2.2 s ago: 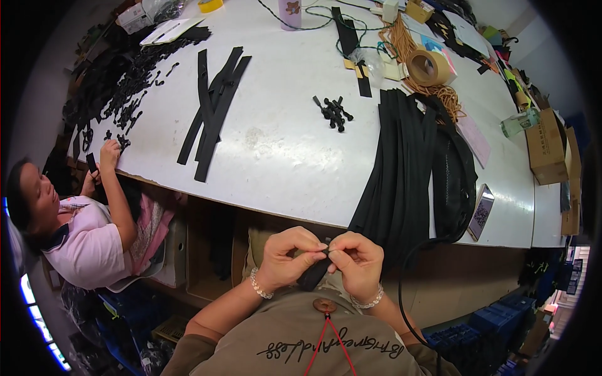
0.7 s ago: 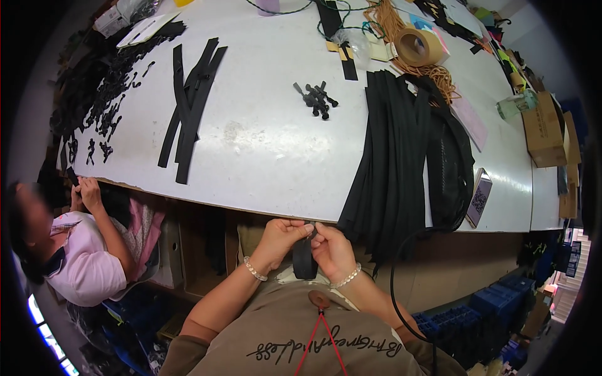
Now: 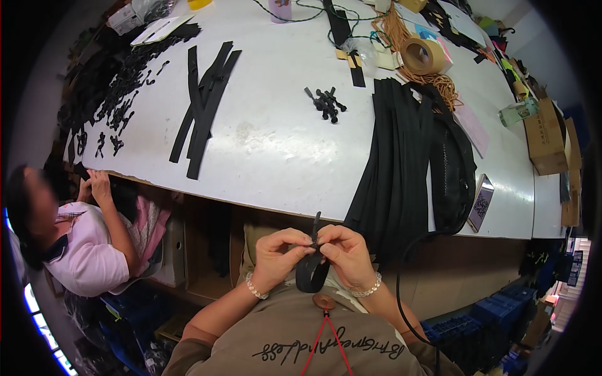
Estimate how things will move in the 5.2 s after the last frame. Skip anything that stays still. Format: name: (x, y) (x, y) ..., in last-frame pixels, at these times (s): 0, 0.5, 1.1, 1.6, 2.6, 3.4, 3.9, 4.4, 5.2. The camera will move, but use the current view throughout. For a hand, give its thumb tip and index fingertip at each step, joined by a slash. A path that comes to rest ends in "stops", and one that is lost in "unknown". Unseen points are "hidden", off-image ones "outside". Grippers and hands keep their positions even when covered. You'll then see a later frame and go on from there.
left hand: (310, 250)/(307, 244) (315, 248)/(313, 240) (317, 248)/(316, 242) (319, 250)/(318, 244) (319, 261)/(317, 250) (319, 260)/(317, 253) (314, 259)/(312, 249) (317, 263)/(315, 255) (316, 234)/(317, 230)
right hand: (324, 248)/(323, 243) (325, 247)/(323, 236) (329, 248)/(328, 240) (329, 248)/(328, 239) (332, 257)/(331, 252) (328, 256)/(328, 252) (327, 254)/(326, 248) (327, 259)/(326, 256) (328, 231)/(323, 232)

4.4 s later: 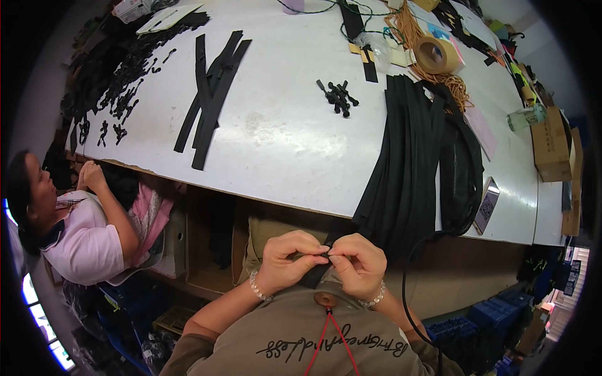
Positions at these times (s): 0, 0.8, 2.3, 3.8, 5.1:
black zipper strip with slider: (316, 272) (314, 257) (314, 264) (323, 254) (327, 241)
left hand: (324, 260)/(322, 251) (322, 229)/(323, 225) (318, 244)/(315, 239) (328, 231)/(328, 227) (329, 231)/(331, 220)
right hand: (335, 256)/(334, 253) (334, 226)/(330, 227) (332, 244)/(332, 238) (345, 228)/(343, 222) (347, 229)/(348, 224)

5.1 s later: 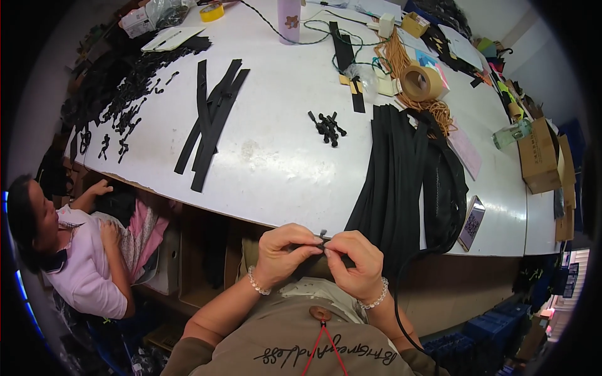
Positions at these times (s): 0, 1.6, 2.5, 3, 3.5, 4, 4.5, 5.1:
black zipper strip with slider: (315, 260) (303, 281) (311, 284) (307, 278) (306, 265) (308, 265) (312, 265) (312, 273)
left hand: (317, 251)/(319, 242) (305, 268)/(304, 258) (314, 275)/(313, 269) (312, 264)/(309, 260) (311, 244)/(313, 248) (312, 243)/(313, 247) (313, 251)/(311, 252) (306, 280)/(306, 276)

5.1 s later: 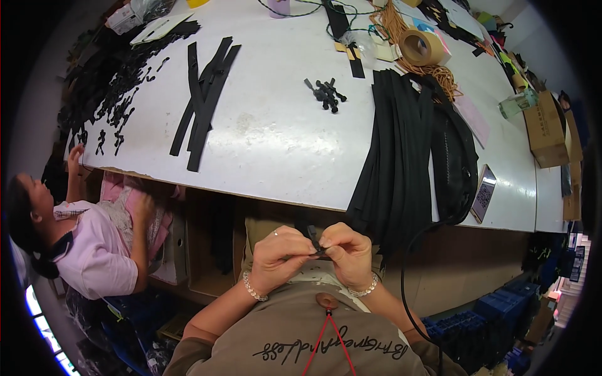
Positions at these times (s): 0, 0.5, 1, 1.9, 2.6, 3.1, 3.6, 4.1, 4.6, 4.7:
black zipper strip with slider: (318, 247) (318, 248) (323, 241) (310, 247) (309, 258) (305, 255) (303, 236) (307, 228) (324, 209) (319, 211)
left hand: (312, 255)/(311, 251) (314, 242)/(314, 232) (312, 239)/(314, 234) (300, 213)/(302, 223) (301, 229)/(303, 239) (297, 224)/(299, 232) (288, 211)/(294, 217) (300, 218)/(306, 213) (323, 232)/(320, 212) (325, 230)/(319, 212)
right hand: (325, 251)/(328, 247) (326, 239)/(326, 236) (327, 230)/(323, 221) (306, 231)/(300, 236) (309, 239)/(308, 238) (306, 244)/(298, 247) (312, 249)/(304, 246) (315, 238)/(307, 238) (329, 219)/(327, 214) (328, 222)/(326, 218)

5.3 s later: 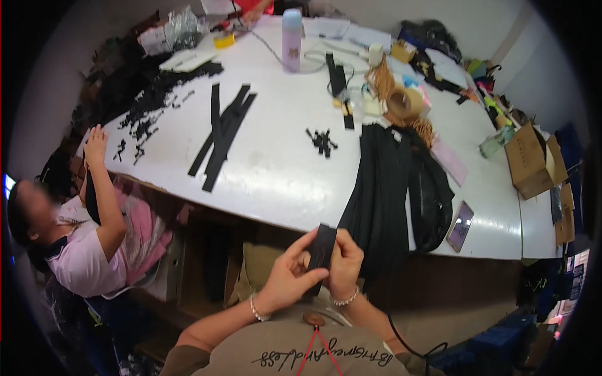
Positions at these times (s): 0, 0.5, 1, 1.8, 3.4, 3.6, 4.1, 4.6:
black zipper strip with slider: (322, 254) (311, 257) (312, 258) (310, 263) (305, 253) (304, 255) stops
left hand: (327, 273)/(319, 232) (319, 255)/(320, 236) (321, 250)/(323, 229) (315, 243)/(319, 230) (309, 238)/(311, 229) (309, 237)/(313, 225) stops
right hand: (329, 239)/(325, 236) (319, 250)/(316, 244) (326, 241)/(319, 233) (323, 238)/(317, 232) (316, 238)/(314, 236) (316, 237)/(315, 236) (314, 235)/(313, 239) (312, 238)/(312, 245)

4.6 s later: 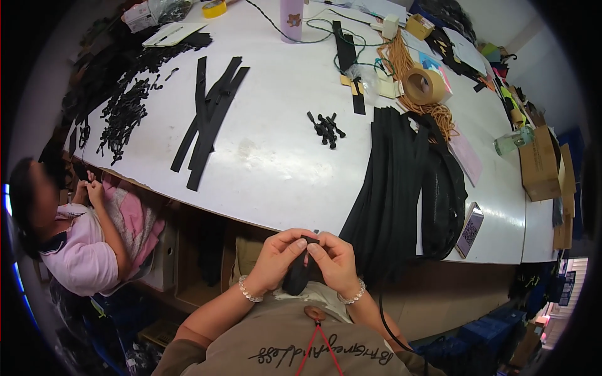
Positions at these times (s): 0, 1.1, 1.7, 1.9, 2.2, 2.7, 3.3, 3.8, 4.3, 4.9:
black zipper strip with slider: (300, 268) (303, 273) (309, 255) (309, 259) (309, 260) (306, 262) (302, 251) (302, 253) (307, 255) (303, 260)
left hand: (305, 243)/(314, 237) (307, 247)/(315, 245) (308, 249)/(314, 239) (310, 255)/(317, 243) (309, 249)/(315, 239) (308, 250)/(315, 242) (302, 240)/(309, 230) (301, 240)/(308, 234) stops
right hand: (312, 247)/(312, 254) (313, 256)/(318, 260) (314, 249)/(315, 251) (317, 250)/(320, 257) (315, 247)/(316, 254) (315, 253)/(317, 256) (316, 250)/(315, 246) (320, 250)/(315, 248) (318, 249)/(315, 242) (309, 253)/(310, 243)

